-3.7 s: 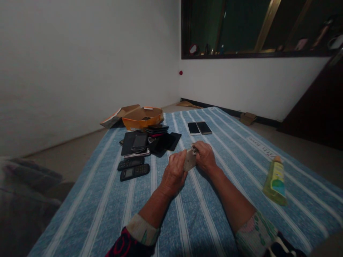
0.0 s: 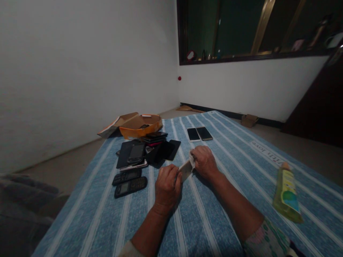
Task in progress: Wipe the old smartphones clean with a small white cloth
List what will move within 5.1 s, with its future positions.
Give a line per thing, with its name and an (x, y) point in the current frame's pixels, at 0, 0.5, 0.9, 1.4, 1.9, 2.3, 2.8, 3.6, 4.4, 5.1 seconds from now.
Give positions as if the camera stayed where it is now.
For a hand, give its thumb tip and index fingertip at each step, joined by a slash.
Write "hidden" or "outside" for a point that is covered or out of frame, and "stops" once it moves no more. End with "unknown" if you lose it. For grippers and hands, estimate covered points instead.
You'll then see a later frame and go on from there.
small white cloth: (192, 160) (179, 171) (194, 157) (195, 153) (199, 154) (200, 154) (200, 153) (199, 154) (202, 154) (200, 152)
right hand: (194, 155)/(190, 157) (179, 166)/(177, 168) (199, 156)/(191, 153) (198, 153)/(192, 148) (198, 148)/(196, 145) (199, 147)/(196, 145) stops

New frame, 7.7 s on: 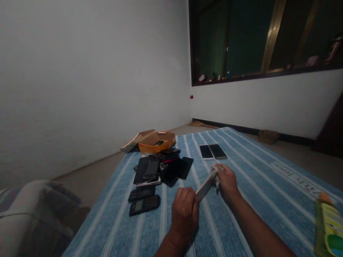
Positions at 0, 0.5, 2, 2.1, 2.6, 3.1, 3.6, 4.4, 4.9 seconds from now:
pale gold smartphone: (204, 189) (203, 189) (200, 187) (200, 186) (197, 194) (201, 191) (201, 190) (200, 185) (189, 191)
small white cloth: (215, 174) (212, 172) (182, 194) (184, 193) (200, 188) (210, 175) (215, 176) (212, 161) (185, 175)
left hand: (194, 196)/(199, 200) (193, 195)/(198, 198) (187, 199)/(192, 205) (186, 200)/(192, 204) (190, 199)/(192, 206) (190, 199)/(193, 206) (190, 198)/(193, 207) (190, 195)/(190, 203) (186, 199)/(189, 201)
right hand: (214, 166)/(213, 167) (212, 168)/(209, 168) (187, 202)/(178, 199) (190, 200)/(181, 197) (203, 184)/(197, 180) (211, 169)/(208, 169) (213, 167)/(212, 168) (209, 162)/(208, 164) (190, 177)/(184, 178)

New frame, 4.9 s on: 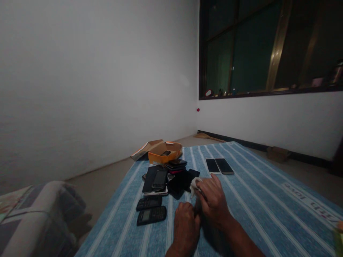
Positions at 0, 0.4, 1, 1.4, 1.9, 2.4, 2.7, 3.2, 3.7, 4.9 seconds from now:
pale gold smartphone: (198, 203) (191, 198) (198, 198) (200, 198) (198, 200) (202, 198) (202, 199) (199, 200) (203, 199) (202, 201)
small white cloth: (195, 186) (193, 183) (199, 178) (200, 178) (196, 178) (202, 179) (205, 179) (198, 178) (206, 179) (205, 183)
left hand: (193, 213)/(196, 215) (192, 199)/(195, 205) (193, 189)/(195, 181) (196, 186)/(200, 184) (194, 188)/(198, 184) (196, 187)/(198, 184) stops
right hand: (199, 189)/(194, 189) (195, 187)/(192, 188) (202, 182)/(196, 178) (203, 182)/(196, 177) (201, 187)/(192, 181) (208, 180)/(201, 177) (208, 176)/(204, 177) (200, 184)/(194, 180) (209, 176)/(204, 177) (208, 175)/(204, 176)

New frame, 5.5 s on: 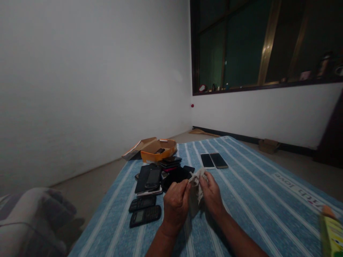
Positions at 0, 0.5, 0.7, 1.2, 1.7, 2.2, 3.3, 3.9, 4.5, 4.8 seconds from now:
pale gold smartphone: (194, 198) (198, 196) (197, 198) (198, 200) (199, 197) (201, 195) (198, 199) (198, 199) (198, 200) (200, 198)
small white cloth: (199, 181) (204, 186) (200, 181) (201, 180) (202, 178) (203, 175) (199, 177) (201, 176) (200, 176) (205, 177)
left hand: (189, 185)/(192, 183) (192, 187)/(195, 186) (192, 186)/(195, 187) (193, 187)/(196, 187) (195, 188)/(197, 187) (199, 190)/(202, 193) (194, 187)/(197, 188) stops
right hand: (200, 175)/(197, 173) (203, 173)/(200, 180) (203, 173)/(199, 176) (204, 172)/(200, 178) (204, 172)/(200, 176) (205, 170)/(202, 174) (200, 174)/(198, 184) (201, 173)/(199, 182) (201, 173)/(199, 183) (205, 172)/(201, 177)

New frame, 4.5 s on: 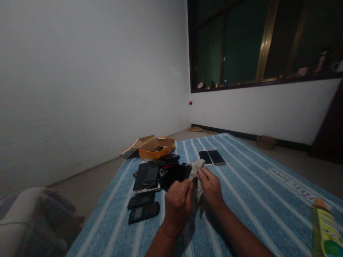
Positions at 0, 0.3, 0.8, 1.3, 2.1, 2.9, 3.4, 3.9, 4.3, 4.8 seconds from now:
pale gold smartphone: (195, 196) (197, 194) (198, 192) (197, 194) (197, 192) (195, 192) (194, 191) (194, 192) (195, 191) (198, 190)
small white cloth: (197, 173) (202, 173) (204, 178) (202, 177) (206, 192) (207, 191) (207, 194) (207, 198) (195, 174) (198, 177)
right hand: (198, 170)/(196, 180) (202, 169)/(199, 174) (206, 165)/(209, 178) (205, 173)/(200, 166) (201, 178)/(205, 186) (209, 192)/(212, 188) (210, 208)/(202, 206) (214, 198)/(203, 195) (200, 184)/(190, 173) (202, 176)/(191, 174)

